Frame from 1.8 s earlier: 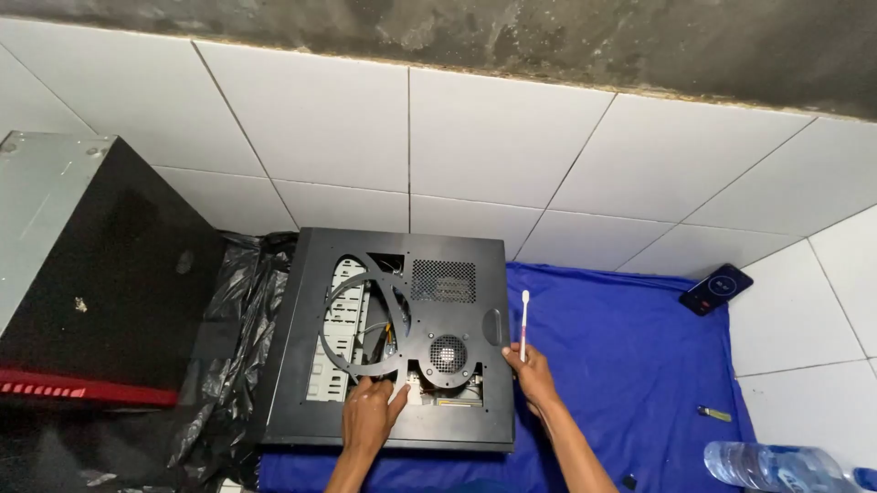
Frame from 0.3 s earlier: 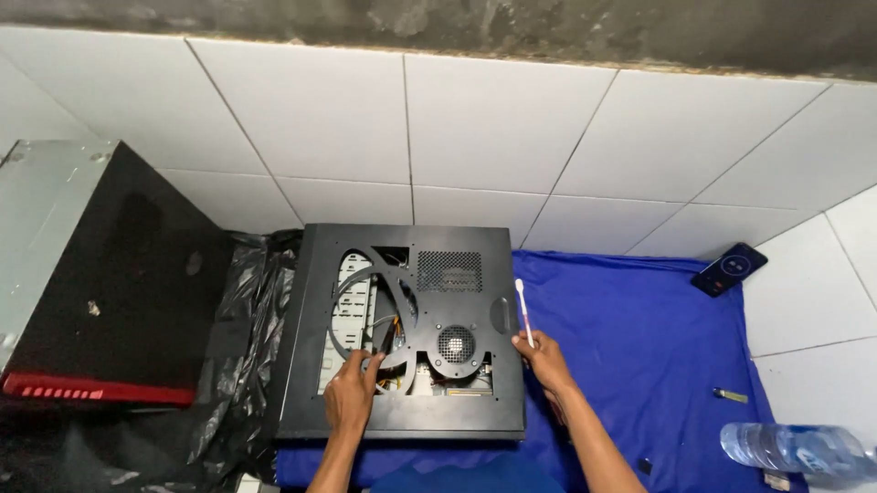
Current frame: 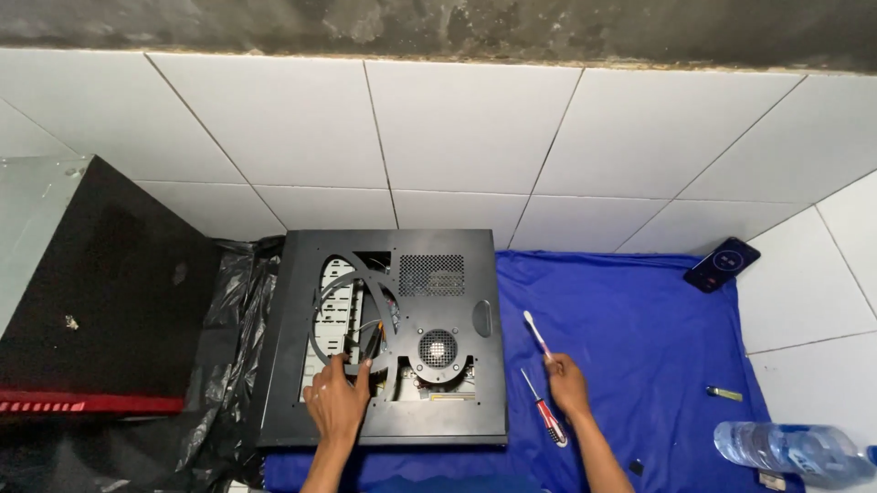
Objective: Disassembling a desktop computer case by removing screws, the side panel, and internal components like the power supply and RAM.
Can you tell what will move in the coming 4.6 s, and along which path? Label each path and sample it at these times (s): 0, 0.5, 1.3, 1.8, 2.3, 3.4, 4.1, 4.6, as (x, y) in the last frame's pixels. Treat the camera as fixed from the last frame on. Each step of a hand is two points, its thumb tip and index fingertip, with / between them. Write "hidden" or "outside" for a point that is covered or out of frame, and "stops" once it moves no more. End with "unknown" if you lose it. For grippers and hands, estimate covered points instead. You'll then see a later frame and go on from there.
white and pink toothbrush: (539, 338) (598, 363) stops
red-handled screwdriver: (544, 409) (550, 405) (560, 256) (548, 248) (548, 245) (548, 250) (547, 248) (546, 241)
left hand: (367, 363)/(345, 361) (507, 332)/(471, 305) (513, 306)/(484, 269) stops
right hand: (547, 358)/(544, 359) (551, 427)/(559, 417) (559, 268)/(553, 259) (551, 258)/(546, 249) (553, 255)/(548, 248) (550, 263)/(548, 252) (546, 261)/(545, 250) (544, 251)/(546, 233)

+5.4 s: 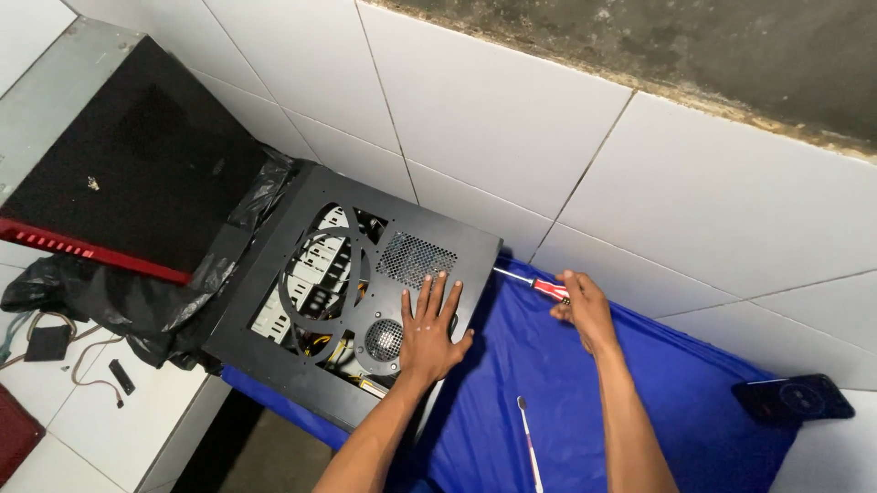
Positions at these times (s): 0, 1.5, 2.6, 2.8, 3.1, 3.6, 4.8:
red-handled screwdriver: (541, 285) (539, 304) hidden hidden hidden hidden (553, 362)
right hand: (568, 273)/(558, 275) (550, 308)/(543, 303) (497, 267)/(501, 263) (499, 270)/(504, 262) (496, 267)/(505, 258) (497, 268)/(502, 262) (550, 386)/(552, 380)

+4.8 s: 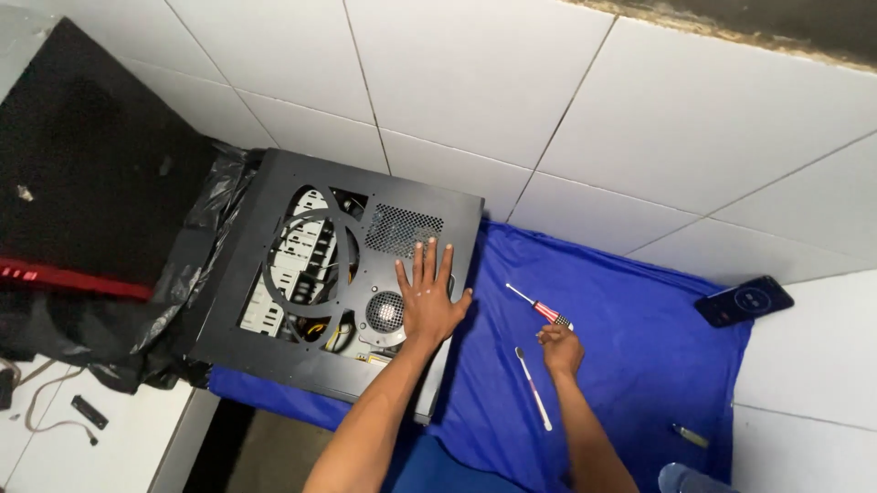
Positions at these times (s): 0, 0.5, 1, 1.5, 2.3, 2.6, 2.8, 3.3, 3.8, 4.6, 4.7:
black vented side panel: (354, 279) (353, 280) (355, 279) (358, 279) (123, 214) (127, 180) (128, 179) (123, 193) (133, 193) (81, 203) (81, 203)
desktop computer case: (348, 285) (348, 285) (348, 285) (348, 285) (348, 285) (348, 285) (348, 285) (348, 285) (348, 285) (312, 286) (322, 284)
left hand: (470, 293)/(450, 247) (304, 311)/(301, 292) (307, 321)/(295, 307) (308, 320)/(300, 312) (52, 277)/(81, 282) (104, 260)/(136, 265) (142, 262)/(143, 263) (101, 285)/(97, 271) (147, 324)/(149, 304) (206, 299)/(183, 284) (227, 307)/(212, 283)
right hand: (541, 335)/(542, 329) (473, 347)/(473, 342) (455, 340)/(465, 335) (463, 332)/(467, 336) (32, 303)/(62, 250) outside outside/(31, 212) (122, 259)/(134, 250) (200, 327)/(190, 327) (264, 356)/(262, 345) (306, 363)/(304, 350)

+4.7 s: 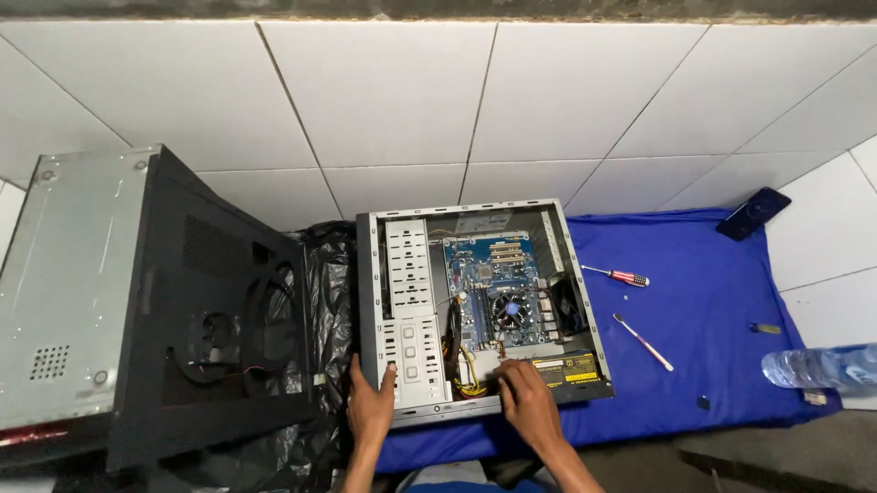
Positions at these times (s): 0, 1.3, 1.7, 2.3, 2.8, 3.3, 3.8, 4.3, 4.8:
white and pink toothbrush: (643, 342) (643, 342) (643, 342) (643, 342) (643, 342) (643, 342) (653, 339) (707, 329) (707, 329)
desktop computer case: (477, 310) (492, 312) (487, 310) (486, 310) (499, 312) (502, 309) (496, 311) stops
left hand: (390, 368)/(353, 355) (399, 372)/(367, 361) (398, 371)/(366, 361) (393, 340)/(360, 324) (412, 339)/(378, 317) (418, 335)/(382, 316) (570, 345)/(572, 337) (617, 327)/(609, 322) (615, 329)/(607, 324)
right hand: (503, 382)/(498, 370) (588, 337)/(595, 308) (581, 337)/(595, 305) (583, 321)/(588, 305) (600, 321)/(606, 306) (590, 317)/(607, 301) (651, 358)/(649, 342) (671, 344)/(664, 328) (629, 296)/(625, 281)

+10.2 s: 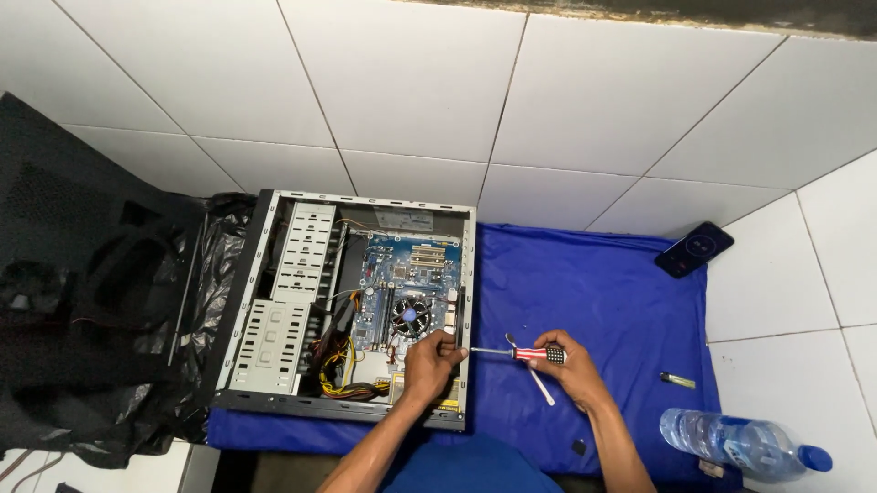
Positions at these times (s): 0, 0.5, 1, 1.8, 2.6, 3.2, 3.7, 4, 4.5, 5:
red-handled screwdriver: (521, 353) (522, 360) (522, 354) (523, 356) (524, 353) (523, 357) (511, 372) (517, 374) (478, 353) (475, 354)
right hand: (527, 363)/(536, 348) (533, 352)/(531, 359) (529, 366)/(540, 349) (533, 367)/(542, 360) (532, 362)/(538, 349) (532, 363)/(531, 351) (517, 387)/(505, 364) (521, 388)/(513, 369) (473, 359)/(469, 344) (480, 350)/(471, 356)

